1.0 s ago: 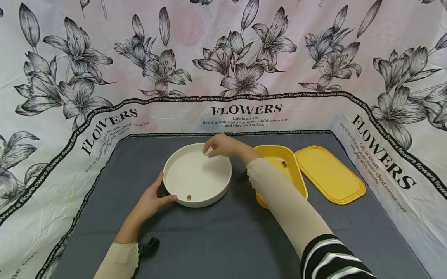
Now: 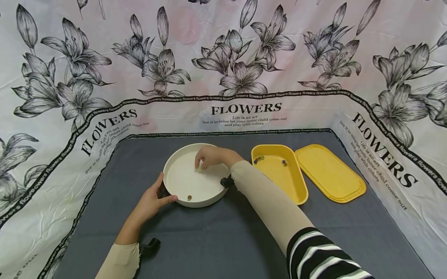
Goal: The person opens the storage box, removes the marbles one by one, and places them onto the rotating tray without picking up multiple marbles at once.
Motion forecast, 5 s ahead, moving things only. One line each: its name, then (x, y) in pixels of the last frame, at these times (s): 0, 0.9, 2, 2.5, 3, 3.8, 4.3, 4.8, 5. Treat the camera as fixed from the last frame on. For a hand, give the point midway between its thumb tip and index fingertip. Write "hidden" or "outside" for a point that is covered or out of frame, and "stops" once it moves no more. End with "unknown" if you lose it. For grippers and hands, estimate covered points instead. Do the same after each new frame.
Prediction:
light green glass marble: (197, 170) (198, 193) (198, 193) (198, 193) (198, 193) hidden hidden hidden hidden
blue glass marble: (256, 161) (256, 161) (256, 161) (256, 161) (256, 161) (255, 164) (254, 159) (247, 152) (239, 153)
right hand: (203, 169) (238, 149) (261, 155) (261, 158) (259, 159) (259, 163) (258, 158) (249, 151) (243, 152)

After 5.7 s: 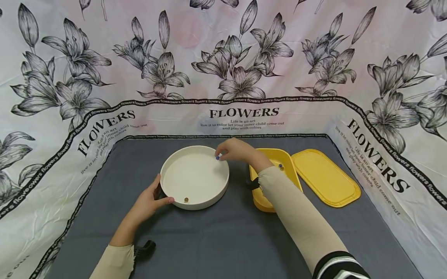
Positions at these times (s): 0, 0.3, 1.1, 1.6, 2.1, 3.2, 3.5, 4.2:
blue glass marble: (218, 158) (207, 162) (202, 166) (185, 201) stops
right hand: (221, 158) (211, 162) (206, 168) (203, 169) (210, 160) (250, 154) (256, 157) (257, 164)

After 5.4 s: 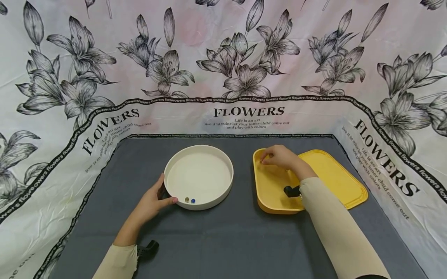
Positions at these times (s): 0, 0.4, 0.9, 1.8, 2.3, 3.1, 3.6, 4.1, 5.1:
red-orange glass marble: (262, 163) (261, 162) (251, 154) (224, 149) (213, 155) (189, 160) (200, 178) stops
right hand: (264, 162) (262, 159) (253, 154) (226, 154) (217, 158) (201, 165) (199, 168) (218, 145) (264, 156)

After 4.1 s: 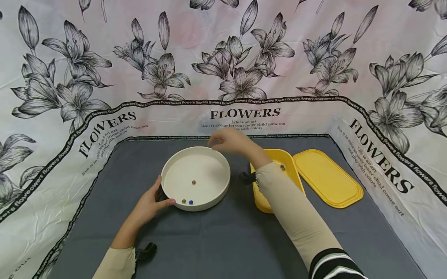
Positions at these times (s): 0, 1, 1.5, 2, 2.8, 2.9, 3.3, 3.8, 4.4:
grey-brown glass marble: (258, 162) (258, 162) (258, 162) (258, 165) (256, 157) (254, 156) (244, 155) (228, 154) (206, 152)
right hand: (214, 147) (260, 157) (261, 164) (260, 165) (258, 156) (256, 155) (247, 154) (232, 153) (211, 152)

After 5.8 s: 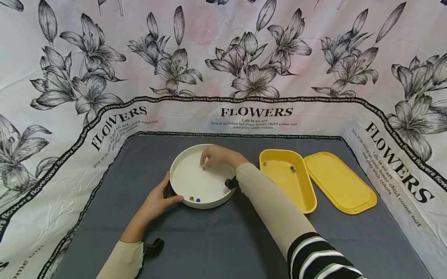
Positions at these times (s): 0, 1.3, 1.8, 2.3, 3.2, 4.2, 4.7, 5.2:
green glass marble: (265, 164) (265, 164) (265, 164) (266, 165) (263, 154) (224, 151) (208, 160) (203, 167)
right hand: (208, 166) (267, 157) (268, 164) (268, 165) (265, 153) (227, 151) (213, 157) (209, 164)

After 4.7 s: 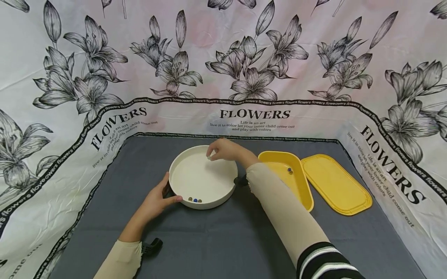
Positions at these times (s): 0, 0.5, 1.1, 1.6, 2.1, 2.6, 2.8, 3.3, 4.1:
green glass marble: (209, 158) (204, 165) (206, 179) stops
right hand: (212, 157) (208, 165) (207, 165) (222, 153) (254, 147) (282, 150) (287, 154) (291, 163) (294, 173)

